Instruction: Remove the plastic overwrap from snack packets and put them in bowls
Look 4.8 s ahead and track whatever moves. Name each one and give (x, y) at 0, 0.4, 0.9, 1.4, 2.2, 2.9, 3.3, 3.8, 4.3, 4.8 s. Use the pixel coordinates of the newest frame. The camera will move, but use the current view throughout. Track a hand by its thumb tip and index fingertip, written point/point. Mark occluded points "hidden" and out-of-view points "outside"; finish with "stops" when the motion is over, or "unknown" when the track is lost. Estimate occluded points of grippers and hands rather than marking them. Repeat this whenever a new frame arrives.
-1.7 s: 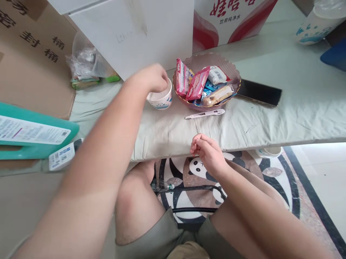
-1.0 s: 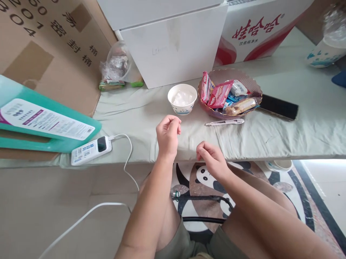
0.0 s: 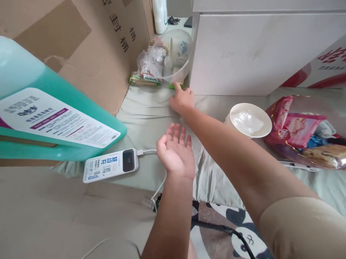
green-edged biscuit packet: (176, 81) (177, 78) (171, 92) (170, 96) (163, 101) (247, 173) (280, 183) (290, 179) (292, 173) (298, 177)
clear plastic bowl: (174, 55) (174, 55) (174, 55) (170, 55) (124, 93) stops
white pen-shaped craft knife: (298, 166) (298, 166) (298, 166) (298, 166) (298, 166) (298, 166) (298, 166) (295, 169) (333, 191) (328, 192)
clear plastic overwrap: hidden hidden (171, 92) (170, 96) (204, 129) (245, 171) (269, 180) (271, 173) (274, 167) (280, 170)
left hand: (164, 135)/(173, 124) (168, 136)/(179, 127) (168, 136)/(176, 135) (173, 135)/(176, 140) (170, 136)/(174, 142) (195, 133)/(198, 140) (282, 170)/(258, 153) (288, 168)/(264, 153) (291, 167)/(263, 147) (299, 173)/(269, 151)
right hand: (174, 98)/(173, 86) (171, 97)/(170, 83) (170, 103)/(166, 99) (170, 69)/(169, 73) (161, 107)/(158, 92) (280, 167)/(271, 173) (339, 194)/(311, 193) (303, 178)/(287, 167) (330, 193)/(310, 194) (308, 188)/(305, 207)

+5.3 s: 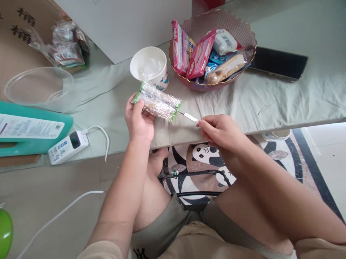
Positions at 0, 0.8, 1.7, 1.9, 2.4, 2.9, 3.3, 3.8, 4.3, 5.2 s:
green-edged biscuit packet: (157, 102) (182, 114) (174, 115) (175, 115) (195, 121) (190, 123) (187, 121) (181, 120) (186, 126) (192, 80)
white pen-shaped craft knife: (196, 121) (226, 104) stops
clear plastic overwrap: (157, 102) (182, 113) (184, 115) (180, 114) (193, 112) (189, 113) (186, 111) (181, 117) (183, 116) (195, 122)
left hand: (143, 96)/(139, 96) (182, 117)/(179, 114) (149, 110)/(142, 98) (155, 111)/(153, 108) (156, 110)/(154, 117) (159, 100)/(156, 110) (152, 98)/(150, 108) (155, 99)/(153, 110) (144, 97)/(143, 105) (154, 103)/(151, 109)
right hand: (198, 122)/(203, 134) (192, 124)/(186, 110) (221, 114)/(216, 105) (205, 120)/(202, 115) (238, 79)/(235, 82) (196, 124)/(190, 119) (194, 129)/(193, 133) (190, 125)/(181, 114) (197, 126)/(190, 120) unknown

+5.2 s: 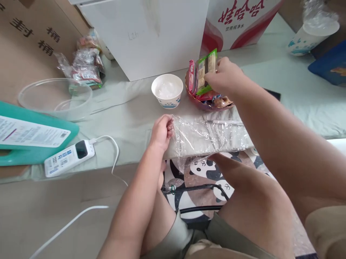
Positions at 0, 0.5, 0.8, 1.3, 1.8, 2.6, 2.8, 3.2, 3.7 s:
green-edged biscuit packet: (201, 102) (206, 77) stops
clear plastic overwrap: (207, 135) (195, 138) (192, 135) (208, 129) (202, 127) (208, 131) (206, 132) (203, 132) (199, 133)
left hand: (173, 117)/(170, 122) (170, 117)/(160, 124) (165, 111)/(155, 120) (181, 117)/(174, 118) (171, 113)/(167, 115) (187, 146)/(194, 147) (187, 149)/(191, 153) (188, 148)/(188, 144) (189, 148)/(188, 146)

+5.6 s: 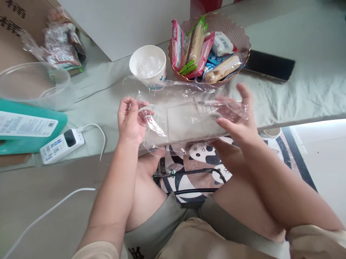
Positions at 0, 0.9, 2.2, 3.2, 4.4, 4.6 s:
clear plastic overwrap: (185, 115) (196, 140) (194, 123) (194, 124) (189, 124) (184, 136)
left hand: (136, 99)/(135, 103) (144, 109)/(131, 116) (151, 101)/(149, 105) (159, 113)/(156, 117) (157, 114)/(154, 104) (165, 127)/(167, 115)

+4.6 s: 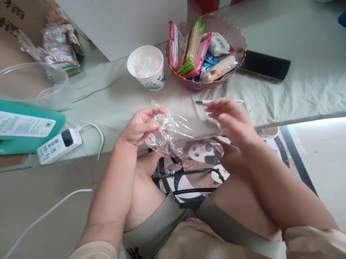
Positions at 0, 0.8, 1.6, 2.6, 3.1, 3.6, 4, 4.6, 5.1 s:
clear plastic overwrap: (181, 135) (185, 121) (184, 119) (181, 118) (191, 116) (190, 113) (182, 112) (186, 137) (187, 125)
left hand: (163, 126)/(164, 114) (168, 109)/(163, 107) (165, 106)/(160, 100) (167, 117)/(161, 109) (168, 113)/(169, 122) (174, 129)/(163, 106) (166, 131)/(168, 132) (170, 112)/(161, 123) (180, 119)/(178, 120)
right hand: (215, 118)/(215, 107) (198, 126)/(201, 129) (198, 124)/(201, 127) (197, 125)/(199, 128) (204, 114)/(210, 117) (205, 129)/(210, 103) (204, 128)/(201, 130) (197, 123)/(200, 113) (195, 123)/(199, 124)

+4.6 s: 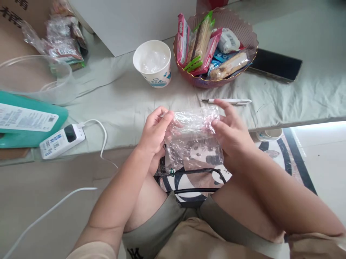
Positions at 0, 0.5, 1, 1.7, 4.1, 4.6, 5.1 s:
clear plastic overwrap: (192, 135) (193, 123) (201, 127) (200, 111) hidden hidden hidden
bunch of snack packets in loose clear wrap: (62, 51) (62, 51) (62, 51) (62, 51) (47, 54) (15, 60) outside
left hand: (177, 109)/(167, 120) (187, 116)/(184, 118) (174, 110)/(174, 119) (202, 133)/(197, 109) (90, 101)/(88, 109) (94, 100)/(91, 106) (85, 94)/(92, 97)
right hand: (205, 121)/(208, 111) (202, 122)/(205, 123) (234, 109)/(223, 122) (204, 128)/(214, 133) (41, 53)/(53, 57) unknown

